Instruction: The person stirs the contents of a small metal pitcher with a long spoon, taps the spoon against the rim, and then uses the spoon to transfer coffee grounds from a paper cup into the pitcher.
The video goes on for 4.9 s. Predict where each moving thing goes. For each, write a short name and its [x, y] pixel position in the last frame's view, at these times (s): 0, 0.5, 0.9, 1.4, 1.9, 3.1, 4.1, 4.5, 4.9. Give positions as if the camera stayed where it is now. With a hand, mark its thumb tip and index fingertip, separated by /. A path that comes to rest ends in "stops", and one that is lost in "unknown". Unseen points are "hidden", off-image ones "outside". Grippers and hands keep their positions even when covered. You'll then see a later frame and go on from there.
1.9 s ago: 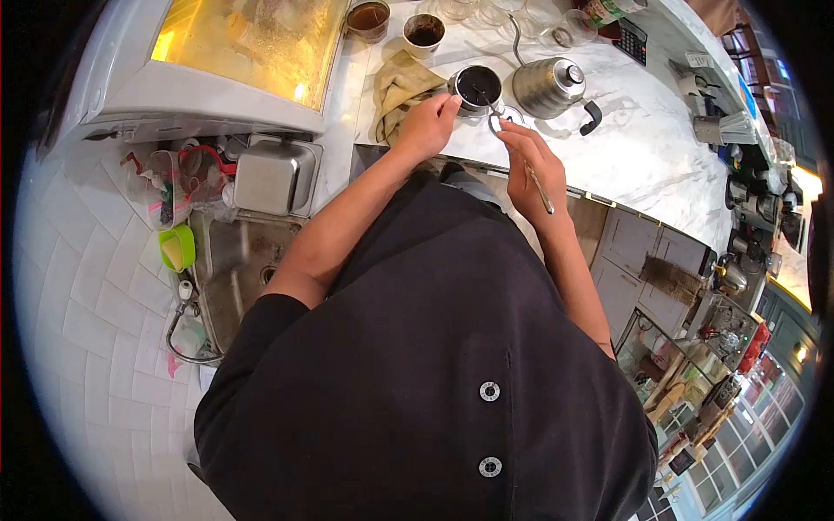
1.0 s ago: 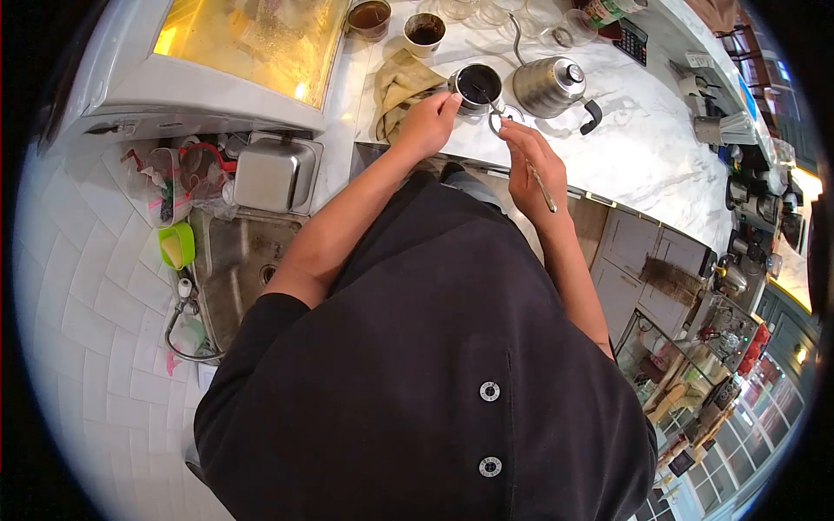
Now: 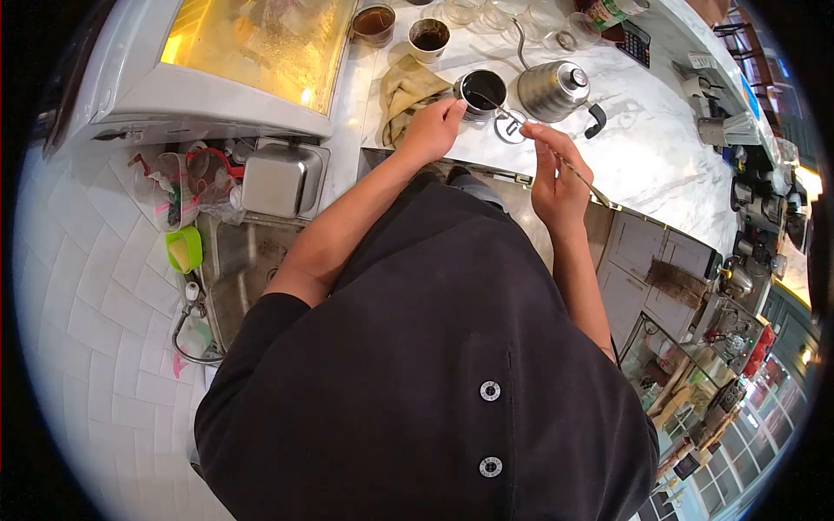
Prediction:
long metal bar spoon: [542, 142] [542, 133] [545, 126] [534, 135] [518, 150] [532, 145] [518, 142] [517, 152] [519, 151]
right hand: [541, 142]/[534, 128] [538, 133]/[532, 121] [539, 124]/[537, 114] [531, 131]/[525, 118] [516, 154]/[509, 143] [530, 139]/[525, 130] [516, 145]/[512, 138] stops

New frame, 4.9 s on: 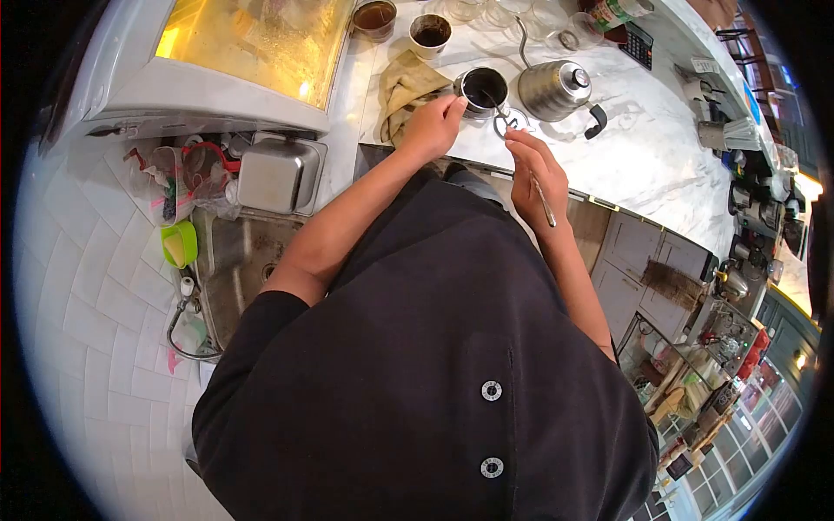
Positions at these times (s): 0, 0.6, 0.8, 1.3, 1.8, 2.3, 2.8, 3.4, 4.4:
long metal bar spoon: [520, 151] [524, 148] [529, 145] [541, 130] [551, 115] [561, 112] [550, 126] stops
right hand: [515, 151]/[510, 143] [518, 149]/[514, 139] [523, 143]/[518, 132] [536, 130]/[536, 118] [542, 118]/[543, 106] [552, 117]/[550, 105] [543, 133]/[538, 120] [545, 143]/[535, 130] [546, 140]/[540, 131]

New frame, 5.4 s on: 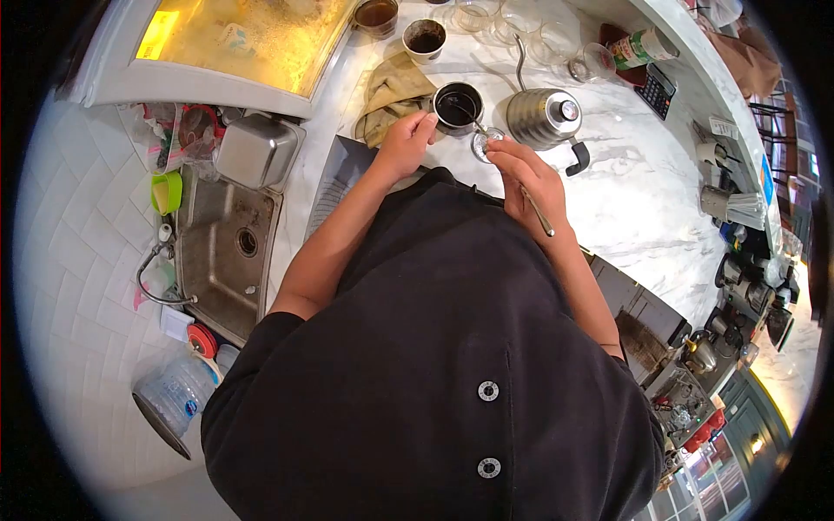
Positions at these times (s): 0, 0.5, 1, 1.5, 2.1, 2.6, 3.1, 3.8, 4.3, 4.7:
long metal bar spoon: [506, 160] [507, 158] [509, 155] [512, 149] [506, 156] [504, 159] [505, 159] [525, 143] [529, 140] [518, 145]
right hand: [498, 167]/[491, 155] [501, 166]/[493, 154] [503, 159]/[496, 144] [504, 150]/[500, 137] [497, 160]/[492, 151] [496, 166]/[490, 155] [497, 166]/[491, 154] [515, 143]/[515, 132] [518, 139]/[516, 130] [509, 144]/[506, 131]

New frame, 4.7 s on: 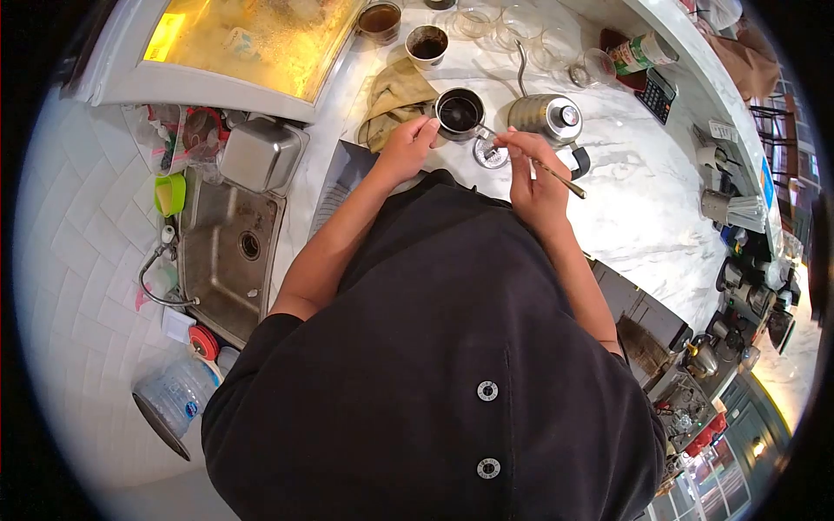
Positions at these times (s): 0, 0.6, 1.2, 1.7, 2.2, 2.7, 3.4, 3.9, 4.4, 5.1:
long metal bar spoon: [519, 150] [516, 152] [524, 148] [524, 148] [519, 150] [524, 162] [540, 163] [521, 160] [519, 163] hidden
right hand: [509, 149]/[506, 137] [507, 150]/[505, 140] [516, 144]/[513, 135] [512, 141]/[511, 132] [509, 143]/[510, 131] [519, 158]/[521, 144] [537, 159]/[543, 145] [519, 154]/[521, 144] [515, 157]/[518, 147] unknown

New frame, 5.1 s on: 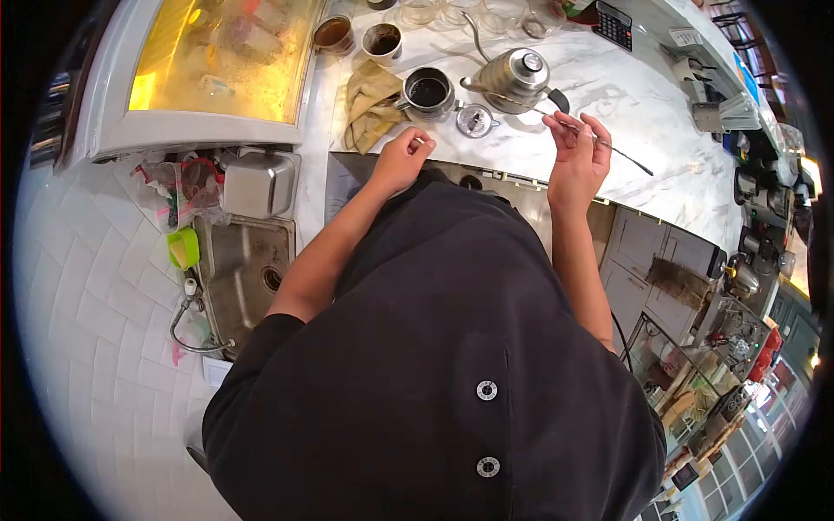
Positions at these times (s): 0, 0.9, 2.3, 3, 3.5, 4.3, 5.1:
long metal bar spoon: hidden [547, 146] [533, 165] [541, 138] [507, 127] [506, 118] [504, 107]
round metal filter press disc: hidden [471, 120] [474, 119] [471, 81] [440, 86] [434, 91] [428, 93]
left hand: [432, 144]/[426, 142] [450, 148]/[443, 143] [403, 144]/[406, 143] [397, 141]/[399, 140] [398, 114]/[395, 106] [403, 114]/[401, 105] [405, 112]/[402, 105]

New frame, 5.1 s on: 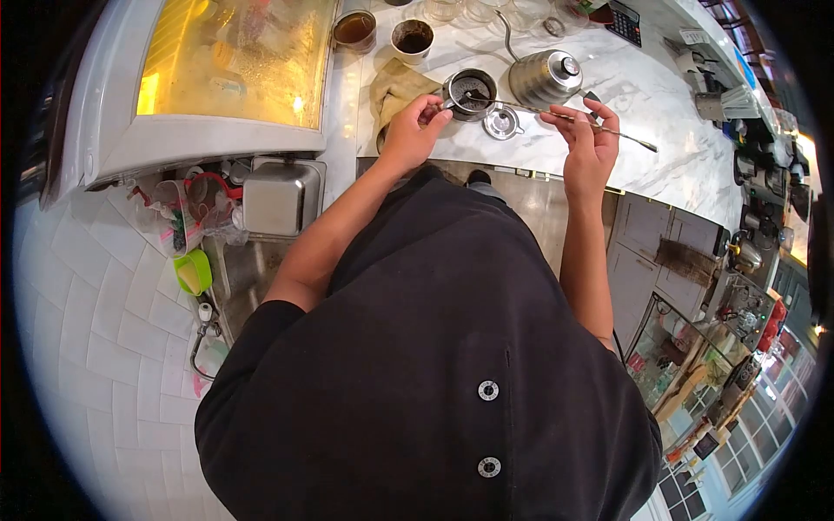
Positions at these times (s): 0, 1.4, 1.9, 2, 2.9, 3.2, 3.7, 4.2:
long metal bar spoon: [563, 116] [588, 124] [577, 115] [576, 116] [527, 148] [528, 155] stops
white paper cup of coffee grounds: [413, 40] [413, 40] [412, 40] [415, 40] [404, 98] [412, 107] [410, 111] [415, 116]
left hand: [448, 115]/[443, 107] [418, 69]/[397, 59] [435, 58]/[393, 32] [438, 58]/[401, 30] [434, 118]/[375, 76] [442, 123]/[385, 80] [443, 133]/[380, 82] [446, 134]/[386, 86]
right hand: [579, 116]/[585, 102] [610, 134]/[623, 114] [600, 127]/[609, 108] [601, 129]/[610, 110] [553, 156]/[562, 128] [551, 156]/[559, 129] [552, 163]/[558, 136] [566, 169]/[574, 143]

